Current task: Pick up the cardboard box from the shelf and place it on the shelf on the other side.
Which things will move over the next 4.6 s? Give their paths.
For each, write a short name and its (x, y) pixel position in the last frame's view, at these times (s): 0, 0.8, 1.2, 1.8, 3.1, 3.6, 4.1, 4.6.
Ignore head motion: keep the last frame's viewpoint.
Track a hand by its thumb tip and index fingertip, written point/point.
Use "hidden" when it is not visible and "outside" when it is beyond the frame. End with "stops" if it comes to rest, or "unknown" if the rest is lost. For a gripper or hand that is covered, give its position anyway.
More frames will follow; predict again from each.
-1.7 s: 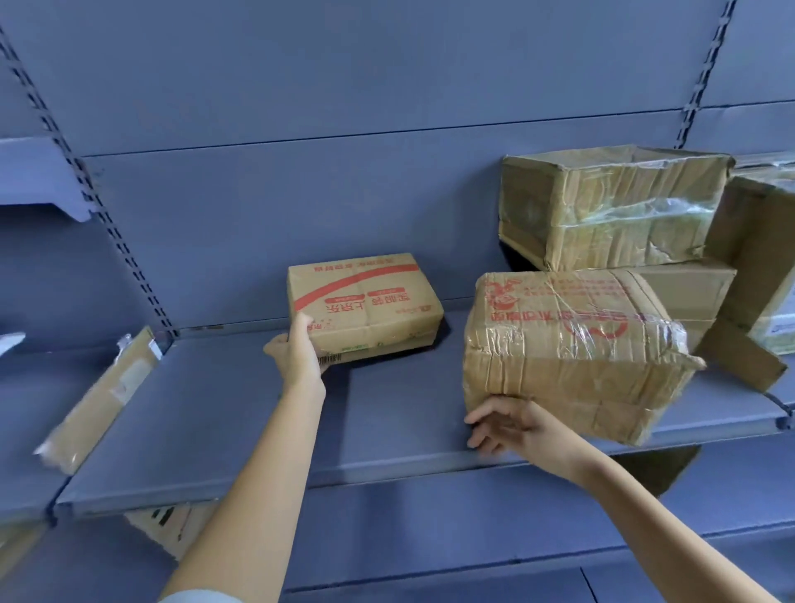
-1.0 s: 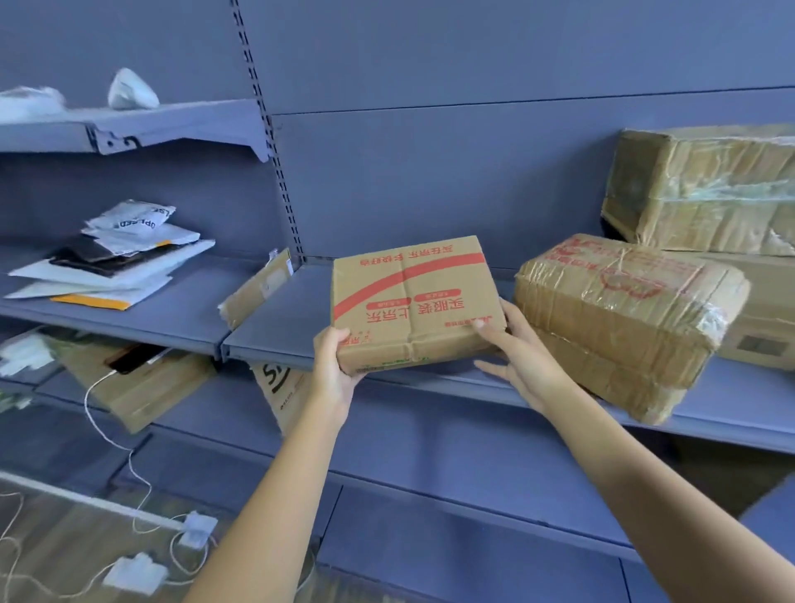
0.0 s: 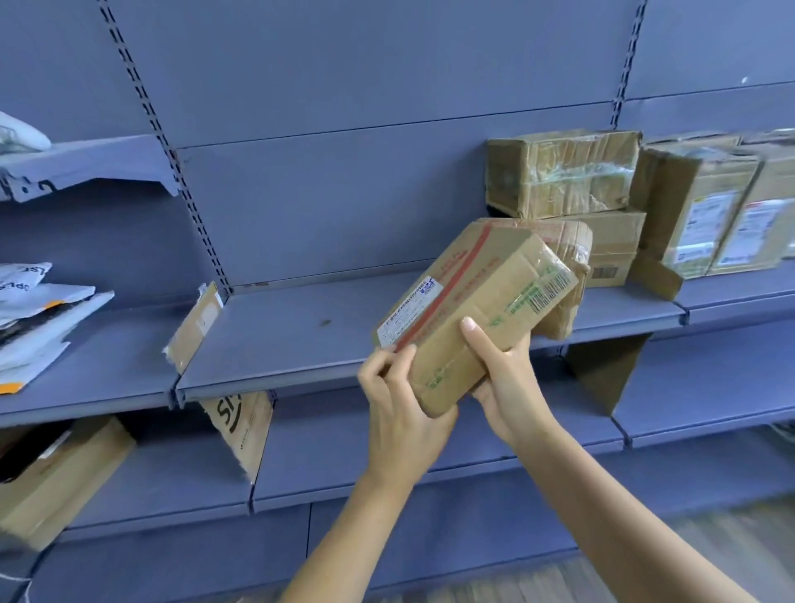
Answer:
cardboard box with red stripe: (475, 313) (728, 358) outside outside outside outside outside (794, 249)
left hand: (444, 396)/(411, 340) outside/(745, 268) outside outside outside outside outside outside
right hand: (457, 320)/(484, 301) outside outside outside outside outside outside outside

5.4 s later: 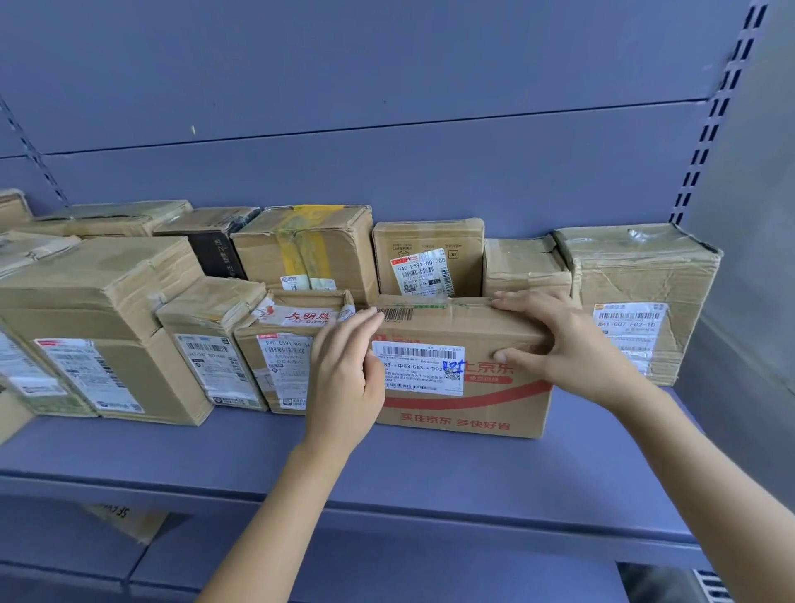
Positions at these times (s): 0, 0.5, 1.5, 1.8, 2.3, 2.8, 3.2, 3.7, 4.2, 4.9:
cardboard box with red stripe: (457, 366) (441, 358) (447, 354) (422, 362) stops
left hand: (366, 345)/(377, 312) (366, 389)/(362, 312) (366, 374)/(335, 312) (362, 373)/(342, 311) (68, 430)/(85, 410) outside outside outside outside outside
right hand: (493, 354)/(488, 298) (469, 392)/(490, 315) (474, 387)/(535, 309) (493, 365)/(522, 328) (65, 430)/(57, 404) outside outside outside outside outside

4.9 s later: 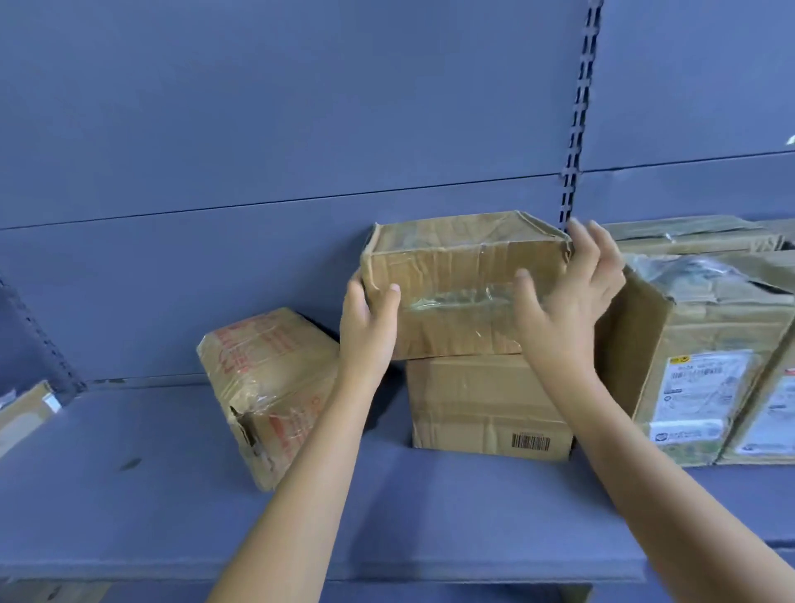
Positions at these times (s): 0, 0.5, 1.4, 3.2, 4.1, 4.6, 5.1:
worn taped cardboard box marked 69: (466, 286) (468, 260) (400, 220) outside hidden hidden hidden
left hand: (393, 284)/(383, 266) (325, 247)/(364, 276) (290, 255)/(306, 231) outside/(789, 274) unknown
right hand: (525, 272)/(565, 225) (563, 228)/(590, 269) (543, 254)/(521, 245) outside unknown

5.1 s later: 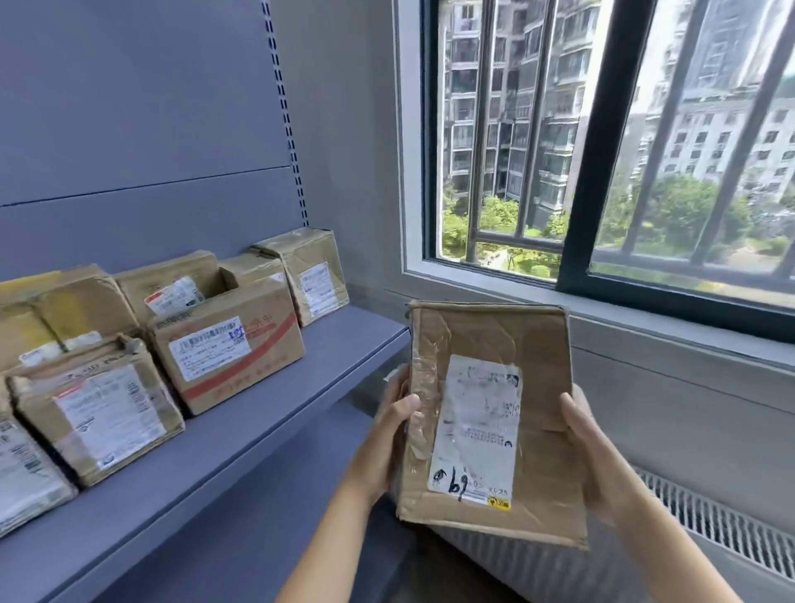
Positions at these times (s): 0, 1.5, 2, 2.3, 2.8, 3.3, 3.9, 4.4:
worn taped cardboard box marked 69: (492, 420) (367, 278) (355, 282) (347, 283) (335, 274) (337, 276) (348, 276) (348, 276)
left hand: (429, 394)/(424, 369) (336, 284)/(319, 292) (325, 294)/(294, 282) (313, 295)/(299, 284) (312, 299)/(281, 288) (315, 299)/(285, 297) (331, 314)/(281, 313) (247, 395)/(169, 411)
right hand: (557, 402)/(524, 382) (395, 254)/(371, 263) (382, 260)/(360, 271) (375, 256)/(355, 268) (364, 265)/(349, 267) (373, 267)/(352, 279) (385, 286)/(383, 280) (304, 372)/(278, 360)

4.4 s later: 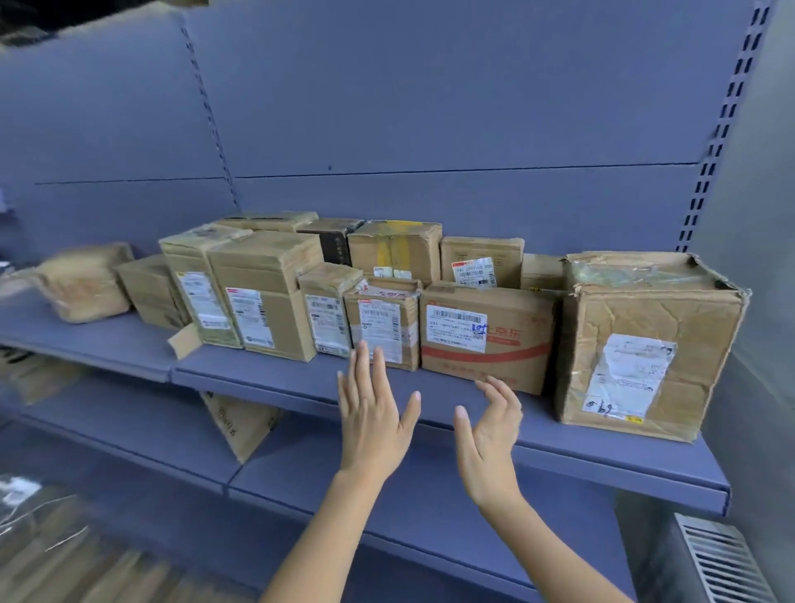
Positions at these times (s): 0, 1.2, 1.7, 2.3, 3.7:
cardboard box with red lettering and barcode: (155, 290) (155, 290) (155, 290) (145, 281) (107, 293)
left hand: (413, 382)/(375, 351) (41, 364)/(5, 343) (103, 318)/(81, 293) (86, 264)/(106, 279) (30, 273)/(33, 247)
right hand: (461, 405)/(472, 376) (86, 344)/(109, 327) (121, 309)/(144, 293) (139, 279)/(138, 287) (147, 282)/(122, 289)

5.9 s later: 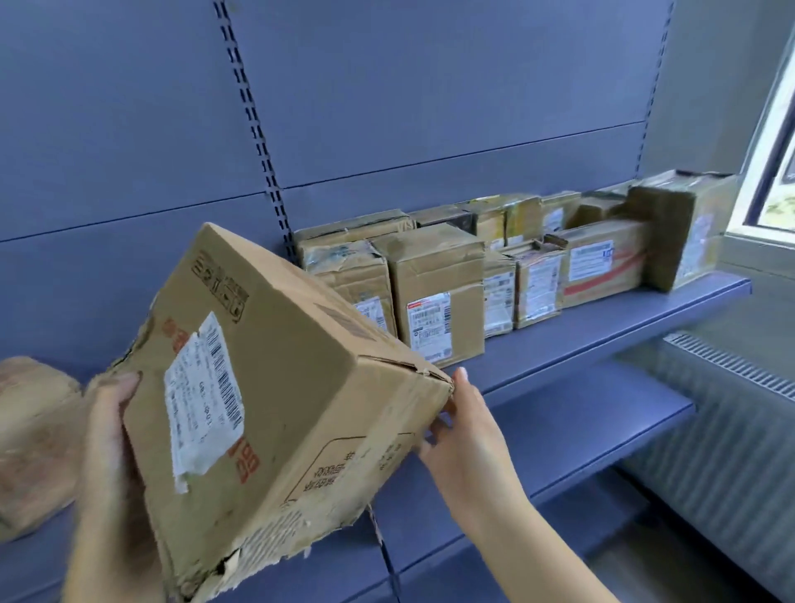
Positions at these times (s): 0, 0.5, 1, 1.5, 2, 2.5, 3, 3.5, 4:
cardboard box with red lettering and barcode: hidden (686, 376) (723, 238) (481, 140) (388, 169) (388, 173) (382, 175) (393, 174) (393, 174)

